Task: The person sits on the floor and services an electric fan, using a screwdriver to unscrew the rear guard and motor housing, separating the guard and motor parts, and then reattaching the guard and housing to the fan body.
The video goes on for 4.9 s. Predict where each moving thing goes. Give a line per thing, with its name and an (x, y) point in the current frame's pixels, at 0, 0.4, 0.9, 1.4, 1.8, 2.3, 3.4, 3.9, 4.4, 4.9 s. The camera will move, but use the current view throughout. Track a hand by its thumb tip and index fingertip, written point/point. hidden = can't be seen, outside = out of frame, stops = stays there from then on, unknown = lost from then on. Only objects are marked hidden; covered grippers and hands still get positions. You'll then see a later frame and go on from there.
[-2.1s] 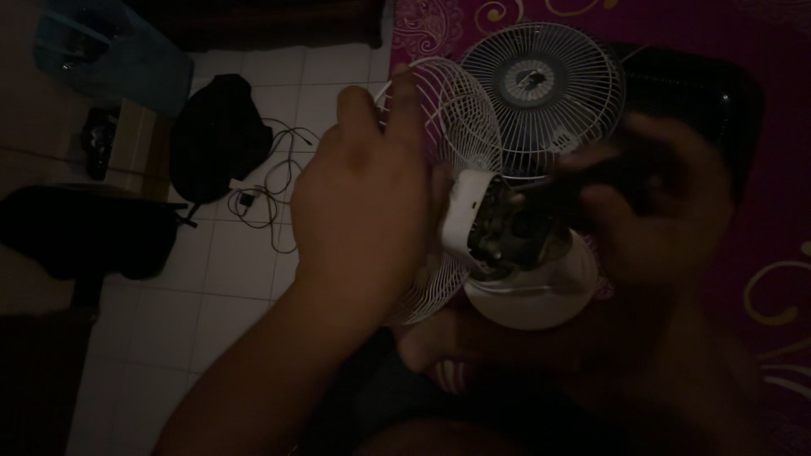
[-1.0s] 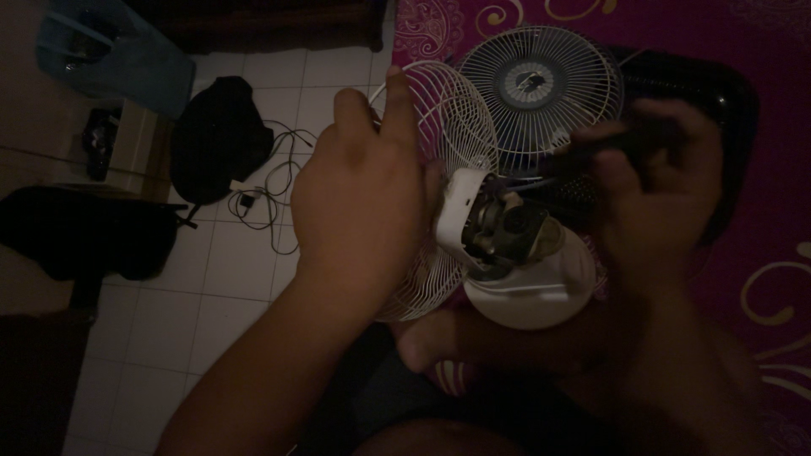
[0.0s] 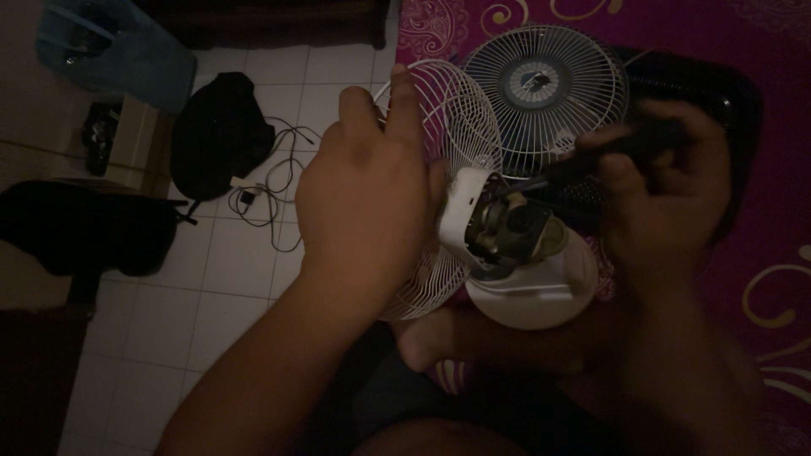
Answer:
white desk fan with rear guard and exposed motor: (490, 225) (489, 226) (414, 197) (388, 220) (378, 226) (380, 225) (381, 227) stops
dark-handled screwdriver: (585, 162) (581, 181) (564, 139) (502, 167) (500, 182) (455, 195) (453, 202) (460, 197) (462, 198) (473, 201)
left hand: (444, 174)/(396, 67) (441, 165)/(396, 60) (357, 136)/(314, 69) (341, 158)/(307, 90) (324, 122)/(294, 92) (331, 117)/(304, 90) (332, 118)/(305, 91) (332, 118)/(300, 92) (333, 119)/(303, 97) (348, 143)/(301, 96)
right hand: (607, 153)/(646, 117) (591, 187)/(633, 141) (594, 127)/(608, 102) (512, 156)/(523, 125) (505, 175)/(509, 141) (453, 197)/(461, 169) (448, 207)/(456, 181) (458, 190)/(468, 168) (463, 193)/(469, 173) (478, 175)/(486, 165)

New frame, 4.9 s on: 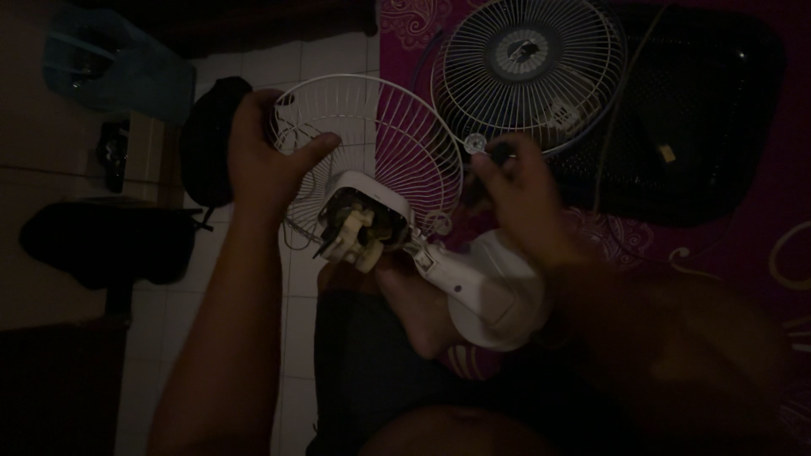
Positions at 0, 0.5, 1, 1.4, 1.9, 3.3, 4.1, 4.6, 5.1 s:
right hand: (476, 160)/(485, 148) (466, 165)/(476, 154) (468, 164)/(476, 153) (468, 164)/(477, 155) (465, 160)/(476, 155) (464, 161)/(477, 156) (467, 166)/(474, 153) (474, 161)/(469, 138) (469, 168)/(486, 135)

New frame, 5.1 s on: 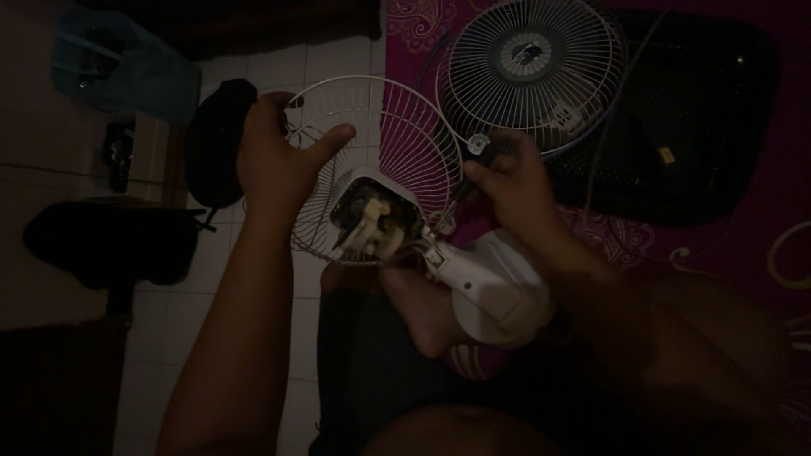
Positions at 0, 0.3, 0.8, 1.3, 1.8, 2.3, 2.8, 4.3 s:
right hand: (472, 169)/(488, 137) (477, 165)/(488, 142) (465, 177)/(482, 136) (471, 172)/(482, 137) (469, 173)/(485, 140) (473, 172)/(481, 138) (470, 175)/(480, 142) (462, 185)/(481, 140)

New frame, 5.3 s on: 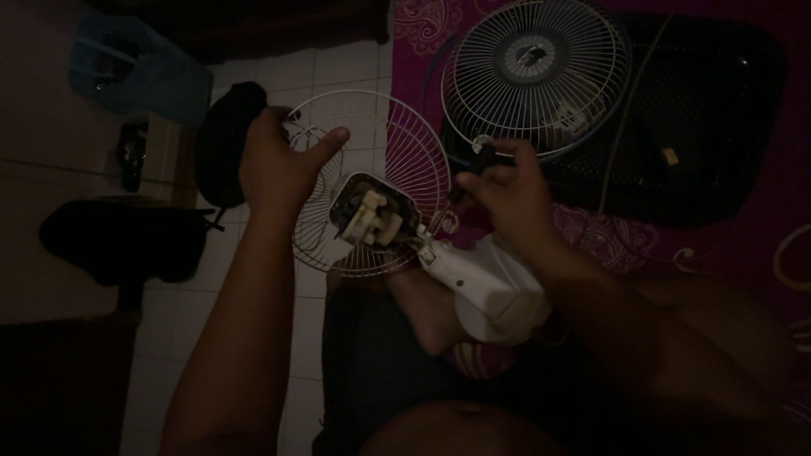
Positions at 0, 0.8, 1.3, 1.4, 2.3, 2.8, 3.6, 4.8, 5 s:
left hand: (349, 135)/(290, 115) (349, 134)/(290, 114) (354, 134)/(298, 98) (355, 134)/(300, 98) (357, 132)/(299, 101) (356, 132)/(302, 101) (365, 130)/(304, 101) stops
right hand: (462, 181)/(491, 140) (466, 176)/(481, 136) (471, 177)/(482, 137) (470, 179)/(481, 137) (470, 172)/(481, 138) stops

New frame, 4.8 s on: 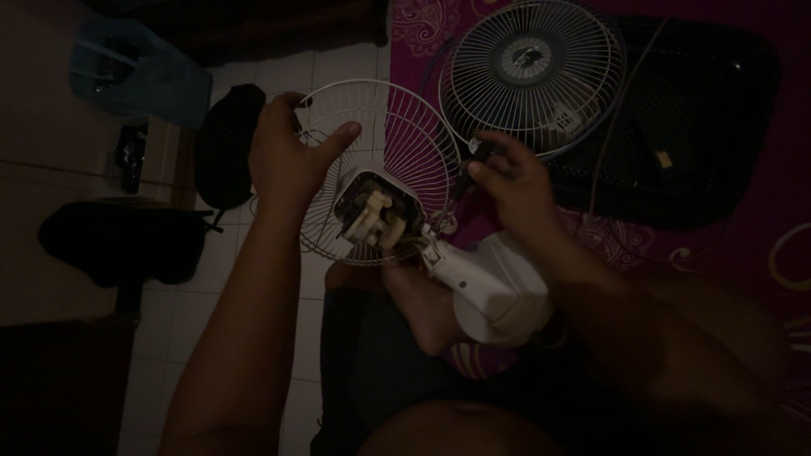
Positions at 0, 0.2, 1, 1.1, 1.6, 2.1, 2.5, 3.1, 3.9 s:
dark-handled screwdriver: (465, 181) (466, 183) (465, 188) (465, 188) (461, 184) (488, 156) (472, 177) (462, 190) (464, 188)
right hand: (473, 167)/(478, 133) (471, 170)/(482, 138) (465, 176)/(483, 145) (466, 173)/(487, 147) (462, 177)/(479, 138) (481, 154)/(503, 119) (472, 166)/(486, 130) (462, 180)/(479, 146) (466, 176)/(482, 144)

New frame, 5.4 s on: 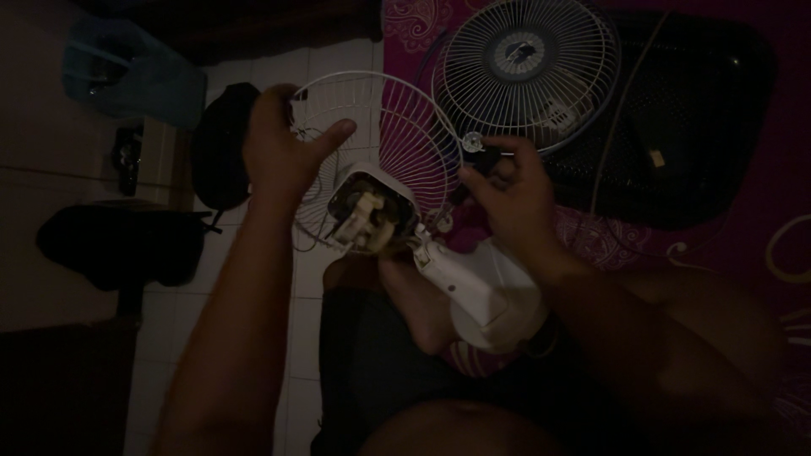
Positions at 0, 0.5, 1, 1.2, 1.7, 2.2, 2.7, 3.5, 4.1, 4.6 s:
white desk fan with rear guard and exposed motor: (388, 219) (426, 189) (440, 140) (432, 144) (423, 153) (457, 150) (465, 142) (442, 114) (434, 138) (399, 175)
dark-handled screwdriver: (464, 186) (532, 144) (571, 122) (548, 125) (552, 137) (658, 125) (655, 157) (601, 116) (555, 164) (508, 173)
left hand: (353, 127)/(296, 90) (393, 60)/(349, 6) outside (418, 10)/outside (410, 46)/outside (462, 61)/outside (465, 57)/outside (477, 33)/(431, 14) (430, 47)/outside (369, 99)/(300, 22)
right hand: (465, 172)/(485, 141) (527, 132)/(563, 97) (562, 110)/(609, 85) (546, 117)/(585, 88) (549, 131)/(593, 97) (631, 123)/(680, 92) (640, 138)/(650, 114) (592, 112)/(631, 70) (561, 168)/(580, 138) (512, 184)/(532, 149)

